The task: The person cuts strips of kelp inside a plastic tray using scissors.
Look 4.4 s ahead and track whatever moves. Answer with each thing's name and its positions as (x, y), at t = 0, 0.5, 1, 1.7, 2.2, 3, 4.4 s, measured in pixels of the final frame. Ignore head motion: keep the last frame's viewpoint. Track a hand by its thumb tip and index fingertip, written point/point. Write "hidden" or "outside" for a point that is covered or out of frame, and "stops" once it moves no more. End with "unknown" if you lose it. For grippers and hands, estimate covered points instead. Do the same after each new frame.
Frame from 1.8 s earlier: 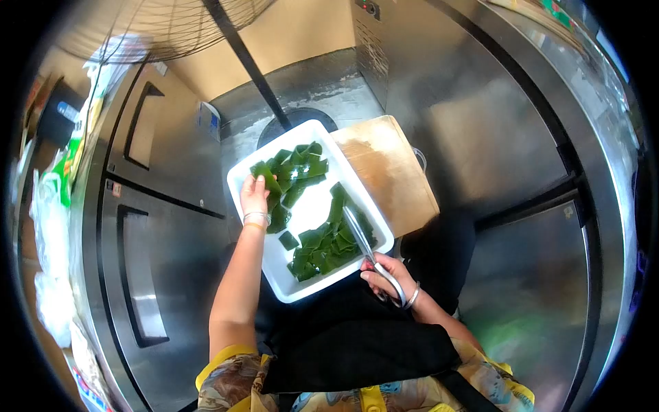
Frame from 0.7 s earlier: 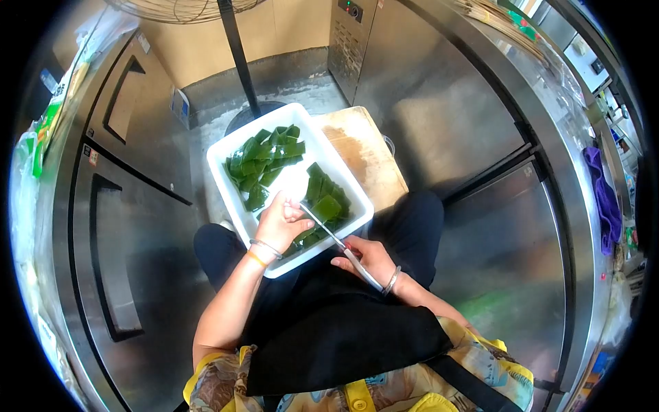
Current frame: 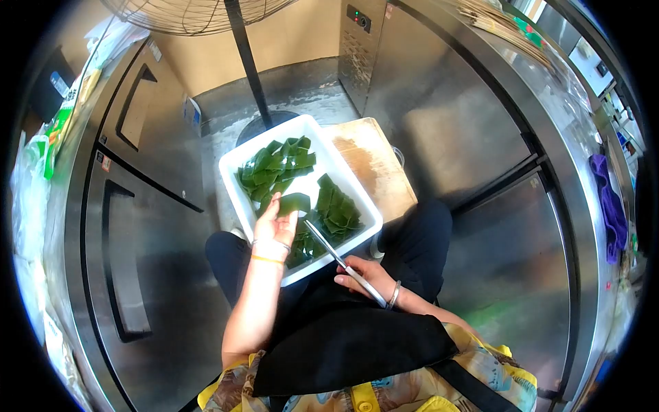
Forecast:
silver kitchen scissors: (344, 265) (345, 256) (351, 258) (362, 243) (360, 251) (354, 253) (351, 259)
green kelp strip: (293, 204) (311, 224) (312, 222) hidden hidden hidden hidden
green kelp strip: hidden hidden hidden (264, 191) (281, 195) (317, 225) (314, 227)
left hand: (276, 201)/(278, 194) (308, 222)/(298, 223) (320, 231)/(309, 225) (270, 206)/(270, 200) (276, 188)/(278, 183) (321, 220)/(318, 212) (319, 227)/(312, 213)
right hand: (336, 279)/(341, 273) (333, 263)/(337, 260) (341, 270)/(351, 266) (353, 256)/(356, 256) (352, 263)/(353, 259) (345, 266)/(352, 258) (343, 272)/(352, 261)

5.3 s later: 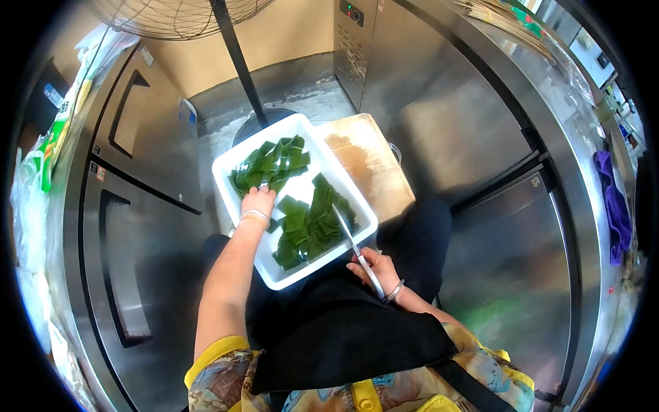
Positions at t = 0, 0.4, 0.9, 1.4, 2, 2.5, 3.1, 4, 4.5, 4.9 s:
silver kitchen scissors: (358, 253) (356, 255) (347, 256) (327, 222) (332, 231) (339, 253) (345, 251) (338, 256) (358, 214) (375, 156)
green kelp strip: (259, 185) (279, 196) (291, 208) (308, 220) (290, 216) (295, 221) (285, 216) (300, 226) hidden hidden
left hand: (265, 205)/(270, 199) (270, 177)/(267, 174) (278, 203)/(276, 197) (317, 225)/(307, 210) (283, 208)/(283, 202) (294, 221)/(292, 202) (279, 209)/(276, 192) (299, 228)/(300, 214) (275, 219)/(281, 200) (286, 179)/(292, 163)
right hand: (349, 267)/(356, 263) (347, 270)/(354, 264) (339, 272)/(344, 259) (317, 240)/(320, 214) (321, 246)/(331, 223) (330, 271)/(341, 255) (335, 263)/(341, 253) (327, 268)/(333, 264) (345, 226)/(348, 226) (370, 160)/(365, 167)

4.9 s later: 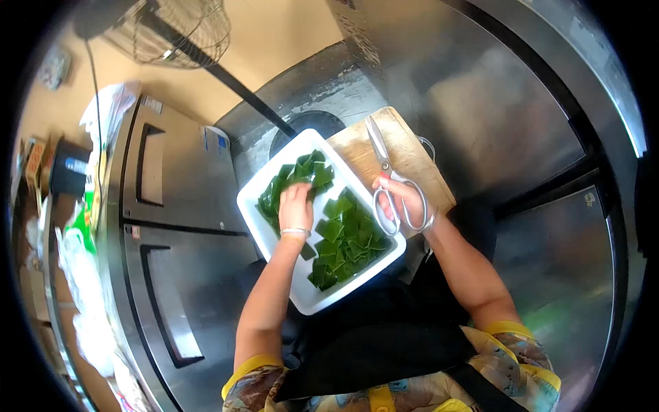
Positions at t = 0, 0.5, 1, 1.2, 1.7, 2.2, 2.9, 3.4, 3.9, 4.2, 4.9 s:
silver kitchen scissors: (388, 172) (381, 178) (336, 238) (334, 243) (334, 249) (342, 232) (333, 239) (363, 190) (361, 190) (366, 185) (364, 186)
green kelp strip: hidden (292, 192) (272, 215) (287, 221) (288, 247) (261, 204) (281, 224) hidden hidden hidden hidden
left hand: (307, 203)/(309, 186) (290, 178)/(289, 177) (270, 220)/(274, 212) (284, 225)/(288, 219) (290, 239)/(294, 234) (255, 221)/(248, 209) (290, 222)/(281, 215) (292, 230)/(296, 213) (325, 250)/(323, 237) (303, 217)/(301, 211) (323, 235)/(318, 228)
right hand: (382, 178)/(378, 187) (373, 193)/(373, 194) (329, 256)/(340, 244) (327, 262)/(344, 248) (333, 268)/(348, 250) (336, 248)/(348, 237) (328, 253)/(342, 239) (347, 201)/(354, 201) stops

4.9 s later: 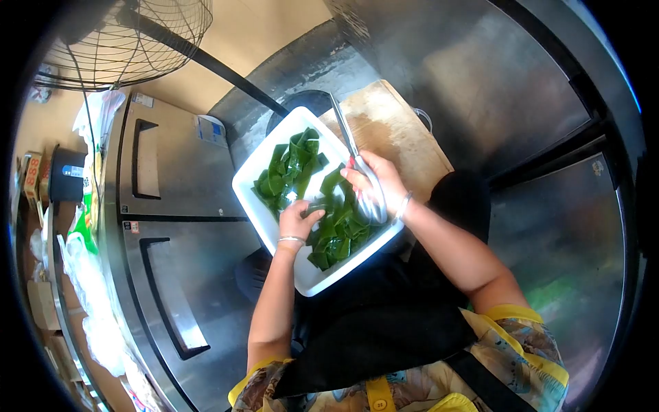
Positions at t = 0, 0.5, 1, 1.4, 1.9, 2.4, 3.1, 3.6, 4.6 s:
silver kitchen scissors: (357, 160) (335, 206) (341, 209) (349, 193) (352, 178) (355, 242) (332, 228) (343, 213) (329, 220)
green kelp strip: (312, 209) (274, 192) (304, 210) (318, 225) (307, 241) (278, 248) (286, 221) (271, 218) (269, 202)
left hand: (321, 214)/(315, 207) (266, 200)/(283, 200) (290, 214)/(291, 197) (310, 221)/(309, 208) (283, 228)/(292, 227) (268, 240)/(270, 236) (291, 223)/(292, 217) (264, 215)/(262, 212) (270, 205)/(265, 199)
right hand: (344, 173)/(348, 172) (334, 222)/(337, 206) (337, 224)/(335, 207) (348, 208)/(342, 196) (355, 191)/(349, 176) (336, 255)/(337, 232) (332, 247)/(339, 225) (330, 226)/(345, 212) (323, 240)/(340, 220)

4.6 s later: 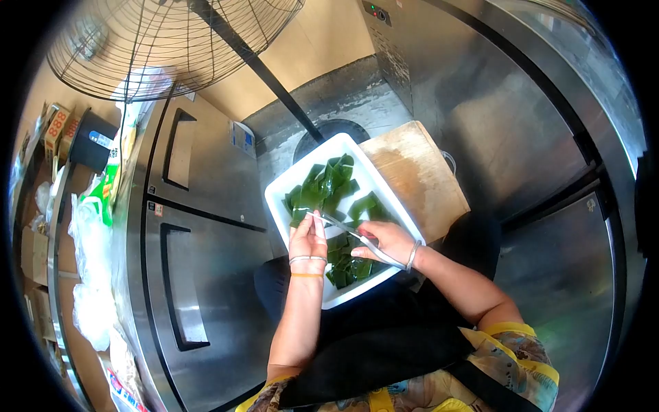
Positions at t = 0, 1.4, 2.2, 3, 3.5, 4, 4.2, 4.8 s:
silver kitchen scissors: (361, 238) (376, 208) (378, 206) (366, 231) (361, 237) (368, 230) (365, 234) (359, 243)
green kelp strip: hidden hidden (296, 214) (288, 210) (318, 228) (307, 245) (293, 229) (316, 230)
left hand: (307, 216)/(302, 210) (336, 246)/(347, 238) (303, 253)/(297, 236) (283, 208)/(289, 203) (323, 222)/(324, 217) (307, 242)/(310, 228) (294, 232)/(293, 220) (317, 232)/(307, 226)
right hand: (354, 255)/(370, 239) (370, 220)/(378, 212) (372, 218)/(377, 211) (361, 246)/(373, 234) (356, 253)/(369, 241) (363, 245)/(376, 234) (360, 250)/(374, 237) (355, 259)/(369, 245)

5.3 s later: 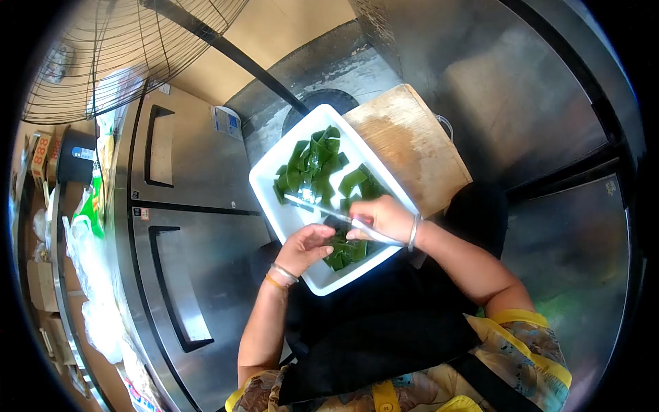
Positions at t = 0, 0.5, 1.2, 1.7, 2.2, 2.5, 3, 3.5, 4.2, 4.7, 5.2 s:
silver kitchen scissors: (351, 220) (355, 206) (353, 218) (352, 223) (352, 218) (353, 215) (356, 214) (356, 200) (350, 214) (351, 216) (347, 223)
green kelp strip: hidden (301, 168) (299, 212) (303, 218) (279, 181) (302, 200) (326, 226) hidden hidden hidden hidden
green kelp strip: hidden hidden hidden hidden hidden hidden hidden (290, 174) (283, 191) (297, 209) (291, 218)
left hand: (331, 249)/(331, 232) (299, 164)/(292, 160) (301, 197)/(295, 189) (304, 210)/(295, 199) (277, 196)/(271, 184) (308, 206)/(304, 188) (329, 229)/(331, 211) (297, 182)/(293, 181) (286, 206)/(273, 183) (297, 214)/(293, 200) (282, 203)/(281, 210)
right hand: (349, 239)/(358, 222) (353, 221)/(361, 207) (346, 235)/(361, 219) (347, 238)/(360, 221) (345, 236)/(359, 222) (344, 232)/(360, 220) (346, 230)/(362, 216) (349, 213)/(365, 204) (351, 226)/(357, 210) (351, 229)/(358, 213) (347, 240)/(358, 223)

